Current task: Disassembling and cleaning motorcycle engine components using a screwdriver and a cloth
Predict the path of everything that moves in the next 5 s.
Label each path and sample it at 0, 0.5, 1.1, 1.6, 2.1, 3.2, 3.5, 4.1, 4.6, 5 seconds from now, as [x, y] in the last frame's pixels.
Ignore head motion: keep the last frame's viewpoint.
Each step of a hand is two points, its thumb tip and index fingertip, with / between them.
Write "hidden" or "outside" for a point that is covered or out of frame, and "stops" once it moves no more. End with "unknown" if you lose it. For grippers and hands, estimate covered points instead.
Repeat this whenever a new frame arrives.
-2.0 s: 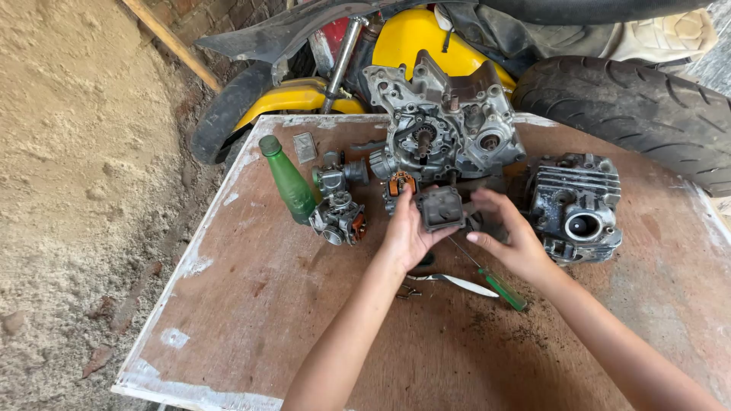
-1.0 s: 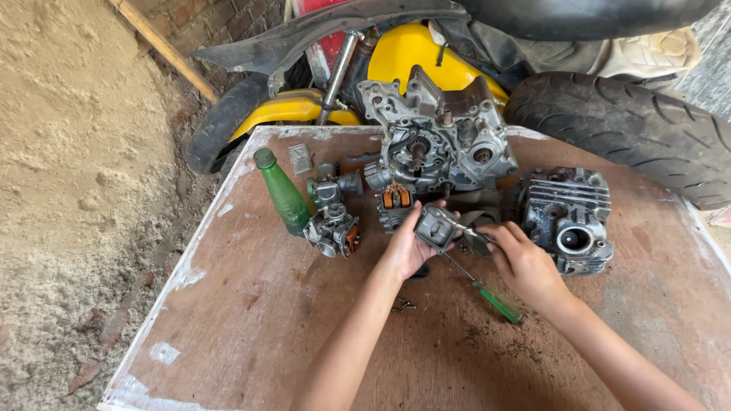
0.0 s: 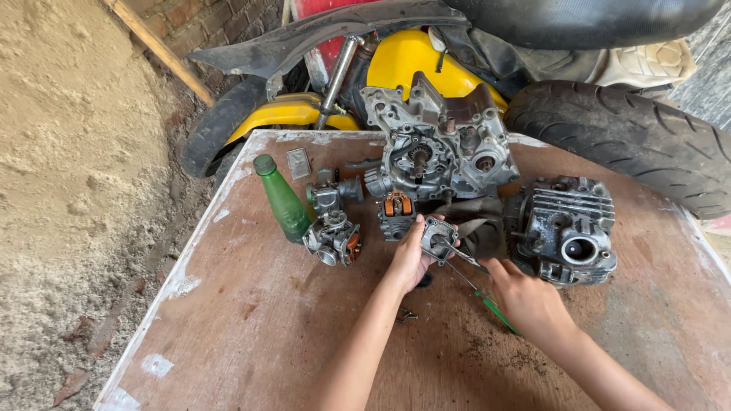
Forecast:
square metal carburetor float bowl: [439, 240] [439, 239] [444, 241] [443, 241] [447, 241] [457, 241] [455, 242] [463, 257] [452, 262] [451, 265]
dirty white toothbrush: [480, 265] [470, 283] [479, 273] [475, 277] [476, 285] [476, 290] [482, 286] [503, 262] [506, 257] [496, 267]
left hand: [419, 217]/[443, 219] [422, 217]/[444, 219] [427, 218]/[448, 222] [427, 219]/[448, 221] [433, 221]/[451, 221] [453, 230]/[465, 230] [441, 223]/[459, 224] [440, 218]/[474, 235] [430, 226]/[461, 241] [434, 234]/[460, 246]
right hand: [493, 278]/[493, 259] [483, 293]/[479, 277] [485, 284]/[479, 266] [490, 286]/[484, 264] [496, 300]/[491, 283] [485, 304]/[488, 291] [487, 299]/[493, 286] [520, 277]/[517, 254] [520, 271]/[524, 262] [513, 280]/[513, 266]

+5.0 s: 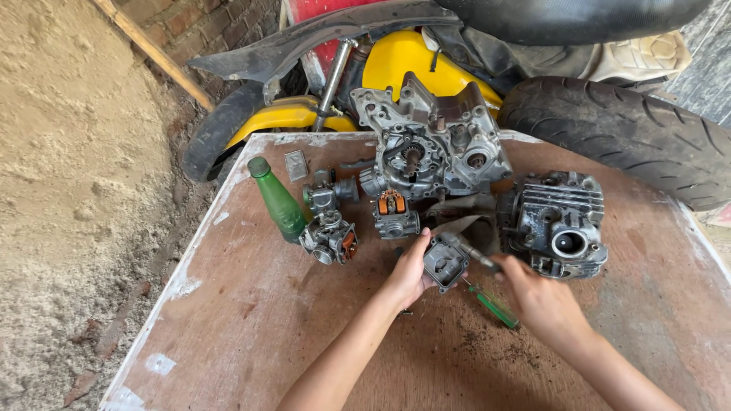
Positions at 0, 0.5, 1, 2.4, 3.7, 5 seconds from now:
square metal carburetor float bowl: [444, 261] [444, 255] [443, 245] [431, 226] [445, 242] [448, 243]
dirty white toothbrush: [488, 263] [493, 274] [497, 263] [488, 275] [466, 289] [482, 283]
left hand: [426, 231]/[453, 242] [427, 224]/[451, 236] [432, 218]/[436, 214] [414, 208]/[433, 206] [423, 221]/[448, 218] [426, 214]/[451, 222]
right hand: [505, 275]/[506, 261] [506, 287]/[504, 266] [518, 281]/[514, 255] [504, 292]/[495, 280] [478, 301]/[476, 279] [490, 296]/[490, 280]

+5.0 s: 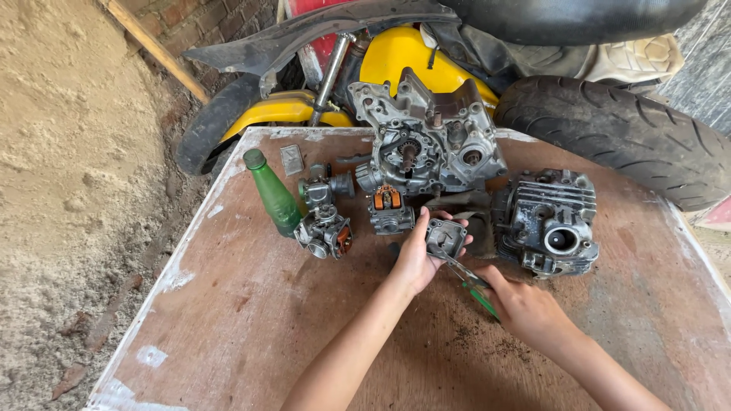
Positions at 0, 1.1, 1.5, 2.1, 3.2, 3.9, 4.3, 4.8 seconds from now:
square metal carburetor float bowl: [444, 239] [445, 222] [451, 235] [443, 242] [426, 208] [433, 196] [423, 191] [415, 190]
dirty white toothbrush: [477, 279] [467, 270] [472, 281] [483, 281] [468, 164] [451, 130] [446, 131] [460, 122]
left hand: [423, 210]/[447, 218] [428, 203]/[447, 210] [443, 219]/[458, 223] [422, 217]/[447, 220] [400, 175]/[437, 179] [400, 162]/[437, 171] [390, 165]/[420, 169] [385, 164]/[414, 168]
right hand: [486, 292]/[485, 276] [492, 298]/[486, 267] [492, 304]/[493, 290] [505, 302]/[500, 282] [483, 160]/[477, 135] [438, 130]/[445, 119] [438, 127]/[447, 116] [461, 104]/[470, 96]

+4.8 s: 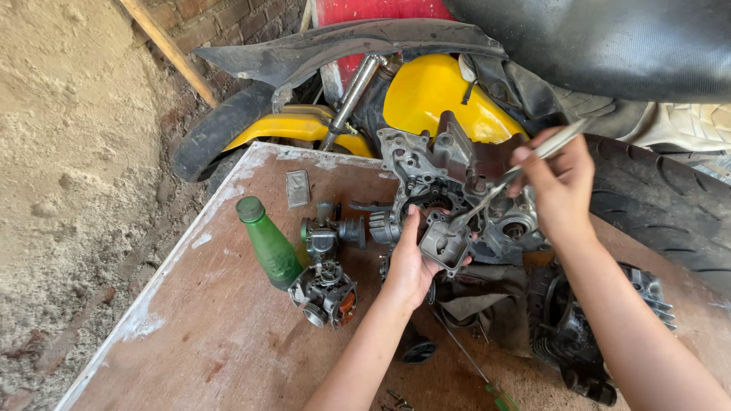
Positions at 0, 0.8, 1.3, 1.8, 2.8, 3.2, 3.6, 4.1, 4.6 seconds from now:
square metal carburetor float bowl: [444, 243] [437, 240] [436, 238] [434, 235] [443, 241] [448, 247] [448, 247] [448, 246] [456, 254]
dirty white toothbrush: [516, 171] [514, 176] [531, 166] [497, 180] [516, 170] [499, 185] [493, 186] [498, 181] [499, 184]
left hand: [412, 206]/[445, 214] [406, 206]/[437, 213] [405, 206]/[435, 212] [398, 205]/[427, 207] [412, 209]/[445, 214] [420, 212]/[453, 222] [423, 207]/[448, 221] [416, 206]/[453, 215] [436, 212]/[463, 226]
right hand: [522, 149]/[536, 141] [521, 148]/[534, 142] [539, 140]/[555, 136] [495, 168]/[505, 157] [524, 157]/[535, 145] [498, 174]/[505, 164] [488, 178]/[497, 167] [493, 170]/[503, 163] [491, 173]/[501, 162]

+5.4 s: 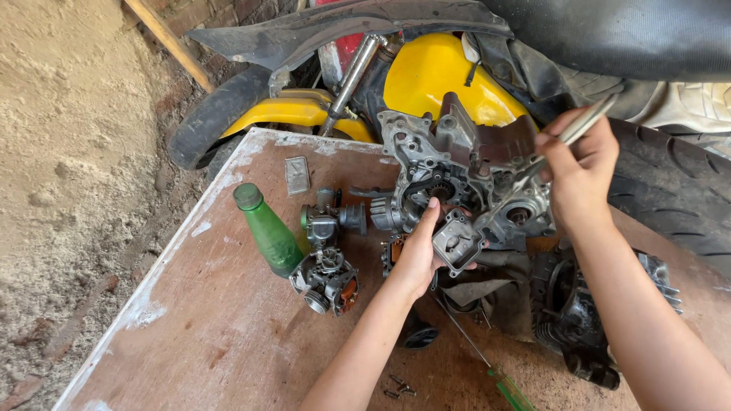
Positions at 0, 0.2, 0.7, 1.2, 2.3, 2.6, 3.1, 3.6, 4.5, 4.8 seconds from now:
square metal carburetor float bowl: [457, 242] [456, 241] [454, 241] [455, 246] [437, 226] [458, 237] [455, 235] [456, 240] [457, 243] [462, 248]
dirty white toothbrush: [546, 158] [513, 170] [501, 172] [527, 160] [505, 171] [506, 164] [494, 197] [505, 177] [514, 228] [511, 233]
left hand: [431, 201]/[467, 215] [431, 201]/[465, 213] [429, 196]/[464, 211] [429, 197]/[466, 214] [399, 189]/[437, 195] [418, 196]/[462, 206] [413, 194]/[461, 204] [422, 198]/[463, 211] [429, 200]/[455, 201] [436, 204]/[462, 206]
right hand: [535, 144]/[553, 130] [504, 164]/[517, 149] [493, 161]/[503, 152] [528, 130]/[536, 128] [500, 155]/[508, 148] [511, 150]/[513, 143] [481, 184]/[487, 179] [496, 163]/[503, 159] [468, 224]/[456, 214] [469, 230]/[455, 219]

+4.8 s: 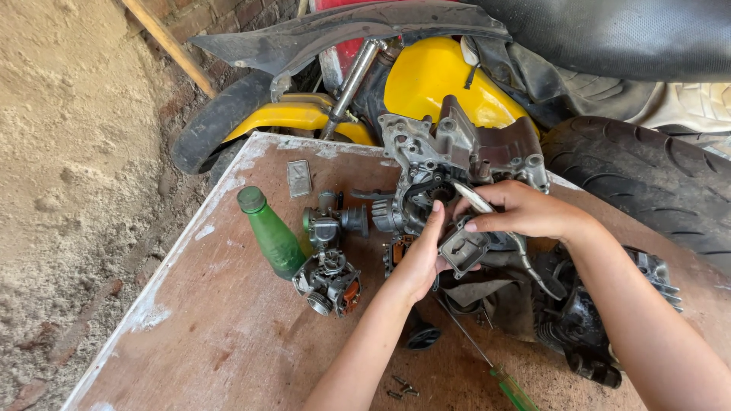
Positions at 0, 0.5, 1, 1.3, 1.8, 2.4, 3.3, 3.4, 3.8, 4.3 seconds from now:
square metal carburetor float bowl: [463, 248] [460, 222] [475, 232] [469, 229] [477, 234] [476, 238] [476, 236] [480, 239] [455, 223] [450, 217]
dirty white toothbrush: [511, 233] [525, 193] [509, 170] [546, 161] [555, 161] [524, 171] [554, 164] [571, 160] [559, 164] [506, 233]
left hand: [436, 205]/[462, 206] [445, 212]/[459, 208] [477, 247]/[469, 214] [469, 245]/[472, 222] [474, 252]/[480, 226] [472, 251]/[477, 226] [475, 250]/[480, 225] [476, 253]/[482, 228] [454, 238]/[453, 207] [452, 232]/[437, 199]
right hand: [469, 230]/[455, 219] [494, 182]/[483, 170] [519, 144]/[525, 140] [557, 137]/[571, 123] [571, 134]/[582, 123] [528, 149]/[534, 142] [557, 144]/[559, 131] [577, 138]/[583, 123] [561, 146]/[550, 122] [461, 220]/[489, 225]

